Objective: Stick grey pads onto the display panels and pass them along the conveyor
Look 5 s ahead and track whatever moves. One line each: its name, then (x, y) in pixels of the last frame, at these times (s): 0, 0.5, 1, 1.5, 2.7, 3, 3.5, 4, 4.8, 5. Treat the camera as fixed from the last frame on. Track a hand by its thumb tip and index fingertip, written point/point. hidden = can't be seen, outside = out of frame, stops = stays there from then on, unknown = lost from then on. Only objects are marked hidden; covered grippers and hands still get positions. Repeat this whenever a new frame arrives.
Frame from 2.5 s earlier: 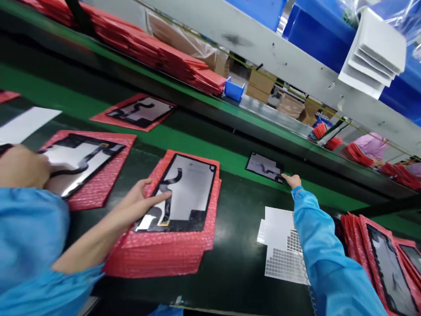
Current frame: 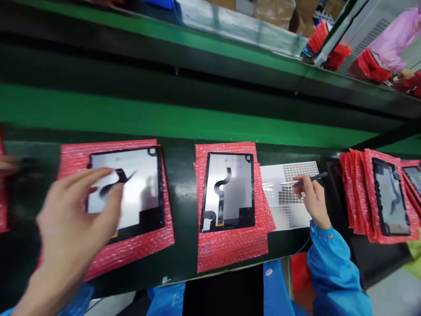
black tweezers: (306, 180) (298, 186) (297, 184) (268, 167) (295, 188) (300, 202) (291, 204) (290, 204) (290, 200) (276, 180)
left hand: (131, 185)/(120, 175) (280, 232)/(276, 202) (281, 232)/(276, 202) (251, 201)/(250, 188) (253, 198)/(251, 178) (273, 238)/(274, 214) (266, 242)/(267, 222) (262, 242)/(266, 223) (267, 247)/(269, 223) (257, 230)/(253, 219)
right hand: (305, 176)/(294, 181) (289, 186)/(287, 187) (290, 184)/(288, 187) (261, 166)/(261, 173) (288, 189)/(286, 189) (292, 202)/(290, 203) (283, 205)/(281, 204) (281, 205)/(280, 205) (284, 199)/(284, 204) (268, 179)/(269, 184)

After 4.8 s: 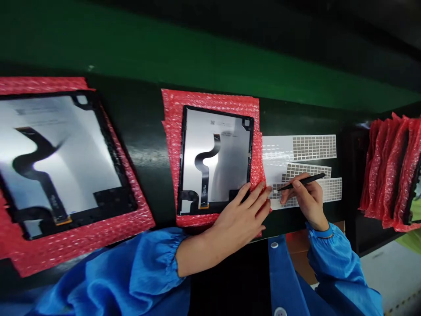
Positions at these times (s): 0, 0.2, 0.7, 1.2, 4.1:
black tweezers: (301, 182) (290, 158) (212, 122) (210, 122) (321, 147)
red bubble wrap bag: (67, 174) (67, 174) (67, 174) (67, 174) (94, 177)
left hand: (266, 226)/(271, 202) (256, 218)/(253, 202) (221, 184)/(216, 168) (218, 187)/(213, 170) (2, 157)/outside
right hand: (294, 180)/(292, 184) (278, 156)/(277, 161) (190, 119)/(200, 130) (187, 119)/(199, 130) (312, 141)/(308, 143)

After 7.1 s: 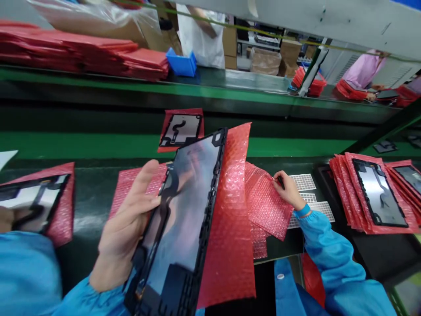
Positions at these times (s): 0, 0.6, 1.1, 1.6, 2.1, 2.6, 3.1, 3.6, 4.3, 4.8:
display panel with ribbon cable: (181, 224) (224, 210) (229, 196) stops
black tweezers: (279, 181) (272, 200) (294, 193) (292, 192) (291, 192) (280, 177) (259, 178) (259, 177) (287, 199) (286, 206)
red bubble wrap bag: (224, 219) (230, 212) (230, 197) stops
red bubble wrap bag: (268, 202) (266, 217) stops
left hand: (165, 195)/(154, 161) (214, 198)/(209, 180) (225, 205)/(224, 185) (273, 237)/(273, 212) (273, 242)/(273, 214) (278, 233)/(273, 208) (250, 208)/(249, 195) (250, 207)/(248, 192) (266, 226)/(265, 206) (271, 250)/(271, 224)
right hand: (273, 182)/(275, 180) (265, 200)/(267, 198) (286, 193)/(287, 194) (284, 194)/(286, 196) (284, 193)/(286, 196) (275, 178)/(275, 180) (254, 178)/(255, 182) (253, 178)/(254, 182) (282, 201)/(281, 202) (280, 208)/(280, 208)

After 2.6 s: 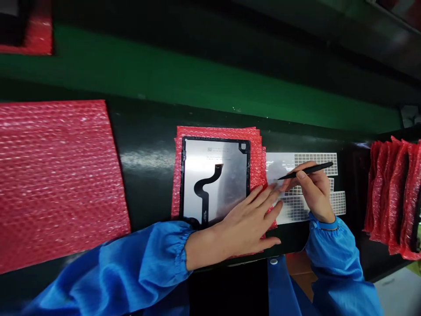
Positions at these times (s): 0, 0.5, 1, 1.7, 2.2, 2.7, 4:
black tweezers: (306, 170) (269, 162) (269, 161) (302, 196) (297, 206) (295, 206) (210, 153)
left hand: (280, 241)/(280, 204) (247, 203)/(248, 184) (247, 201)/(247, 179) (267, 231)/(268, 202) (266, 250)/(271, 218) (265, 252)/(272, 218) (222, 234)/(216, 201)
right hand: (298, 172)/(295, 171) (261, 163)/(260, 166) (259, 162)/(258, 166) (294, 198)/(291, 196) (289, 207)/(288, 205) (284, 208)/(281, 205) (192, 155)/(196, 159)

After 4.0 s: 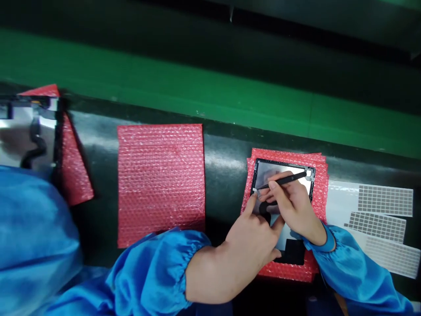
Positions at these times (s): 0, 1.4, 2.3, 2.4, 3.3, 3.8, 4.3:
display panel with ribbon cable: (282, 211) (307, 235) (305, 93) stops
display panel with ribbon cable: outside outside outside outside outside (300, 226) (281, 210)
black tweezers: (284, 180) (353, 202) (408, 203) (406, 199) (401, 197) (395, 199) (390, 209)
red bubble wrap bag: (283, 213) (284, 225) (306, 89) stops
left hand: (277, 254)/(271, 220) (266, 207)/(250, 200) (352, 165)/(348, 157) (365, 151)/(359, 145) outside (322, 177)/(316, 169) (327, 232)/(338, 207)
right hand: (270, 181)/(267, 183) (352, 201)/(342, 196) (411, 200)/(396, 196) (406, 196)/(390, 192) (404, 193)/(387, 187) (397, 197)/(382, 192) (382, 208)/(370, 204)

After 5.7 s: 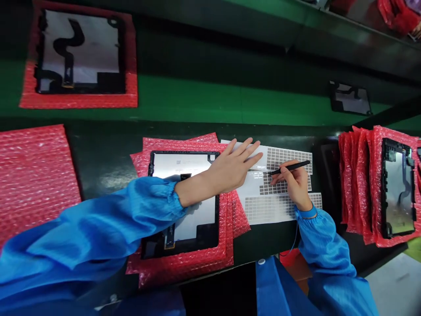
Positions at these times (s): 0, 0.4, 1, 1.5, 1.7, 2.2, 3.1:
black tweezers: (289, 168) (283, 178) (284, 172) (236, 171) (235, 171) (235, 171) (273, 192)
left hand: (246, 168)/(262, 156) (255, 220)/(259, 192) (256, 229)/(258, 198) (215, 219)/(218, 199) (215, 216)/(217, 195) (214, 216)/(216, 191) (216, 212)/(216, 185)
right hand: (281, 165)/(281, 167) (274, 177)/(274, 178) (275, 174)/(276, 177) (224, 174)/(227, 176) (224, 173)/(227, 175) (224, 173)/(227, 177) (263, 191)/(262, 191)

